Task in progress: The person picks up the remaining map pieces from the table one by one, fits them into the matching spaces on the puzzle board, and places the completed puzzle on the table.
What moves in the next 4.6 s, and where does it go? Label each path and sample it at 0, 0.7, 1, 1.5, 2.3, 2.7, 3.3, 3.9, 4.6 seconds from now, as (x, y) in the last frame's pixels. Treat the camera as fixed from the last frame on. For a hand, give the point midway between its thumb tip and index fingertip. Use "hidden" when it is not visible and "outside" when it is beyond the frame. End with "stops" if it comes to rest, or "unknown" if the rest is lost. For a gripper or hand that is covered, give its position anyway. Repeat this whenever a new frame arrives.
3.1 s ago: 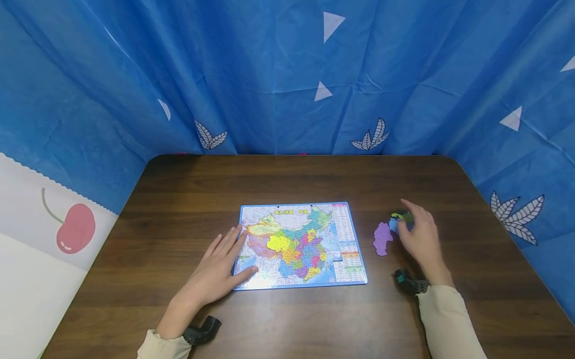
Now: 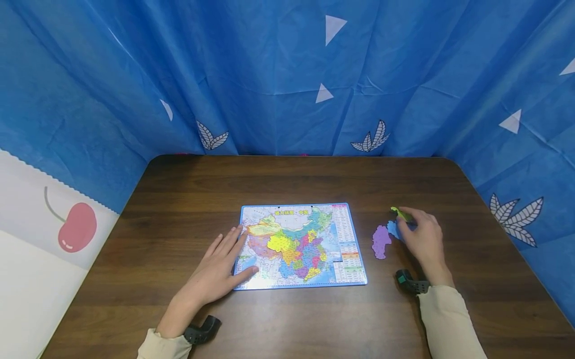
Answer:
green map puzzle piece: (402, 213) (393, 209) (386, 207) (373, 204) (351, 205) (342, 205) (331, 208) (326, 213) (325, 215)
right hand: (404, 215) (394, 212) (386, 209) (372, 206) (349, 206) (340, 206) (326, 209) (320, 213) (318, 217)

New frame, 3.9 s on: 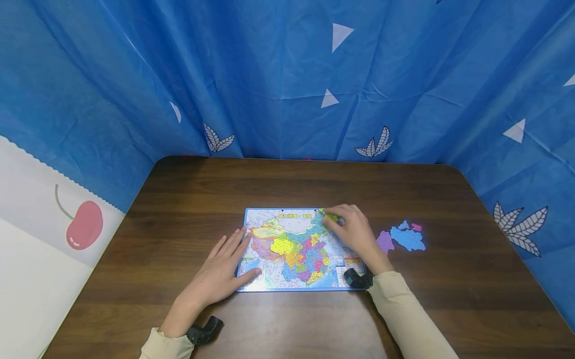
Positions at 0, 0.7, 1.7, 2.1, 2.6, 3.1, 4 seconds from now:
right hand: (324, 217) (322, 220) (322, 222) (322, 223) (323, 224) (325, 224) (341, 226)

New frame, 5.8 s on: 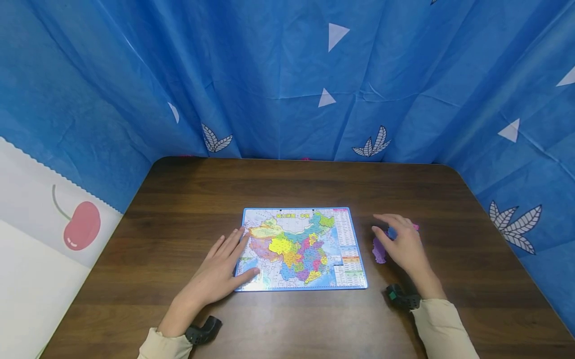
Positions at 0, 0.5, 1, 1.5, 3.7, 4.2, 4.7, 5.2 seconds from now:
purple map puzzle piece: (379, 250) (379, 250) (380, 246) (380, 246) (374, 243) (372, 240) (366, 237) (361, 232)
right hand: (376, 224) (383, 227) (383, 236) (383, 237) (371, 243) (369, 240) (362, 238) (357, 234)

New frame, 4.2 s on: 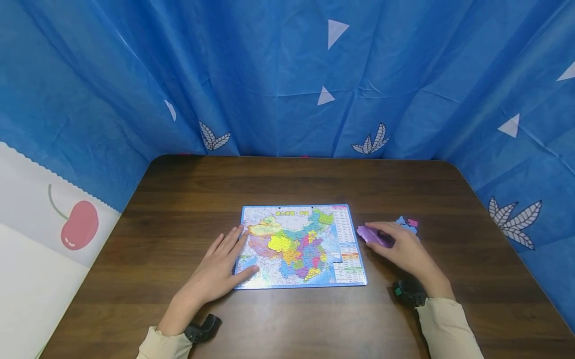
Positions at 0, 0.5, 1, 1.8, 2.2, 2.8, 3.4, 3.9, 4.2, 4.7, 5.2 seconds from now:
purple map puzzle piece: (371, 237) (365, 234) (360, 229) (340, 228) (332, 228) (318, 227) (304, 228) (294, 229) (289, 232) (280, 236) (271, 240)
right hand: (369, 238) (362, 235) (356, 231) (334, 230) (325, 230) (312, 230) (298, 231) (289, 234) (282, 236) (271, 239) (263, 242)

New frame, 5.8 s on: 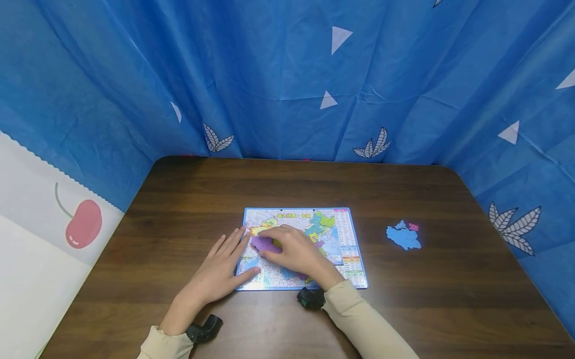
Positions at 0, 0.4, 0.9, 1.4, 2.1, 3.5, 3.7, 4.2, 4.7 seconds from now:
right hand: (257, 246) (256, 248) (258, 250) (270, 258) (271, 263) (272, 264) (273, 264) (276, 260) (291, 253)

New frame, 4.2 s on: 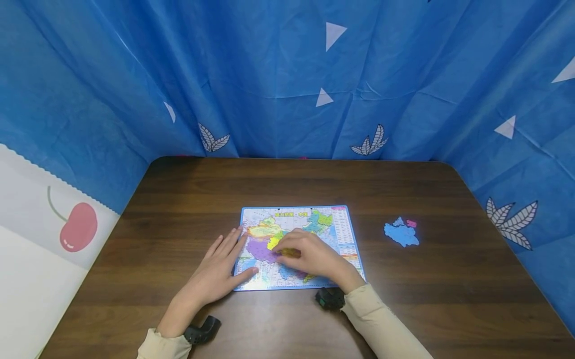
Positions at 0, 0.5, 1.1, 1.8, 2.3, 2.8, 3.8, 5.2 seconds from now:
right hand: (273, 260) (289, 252) (314, 244) (338, 238) (352, 232) (370, 227) (401, 230) (401, 233)

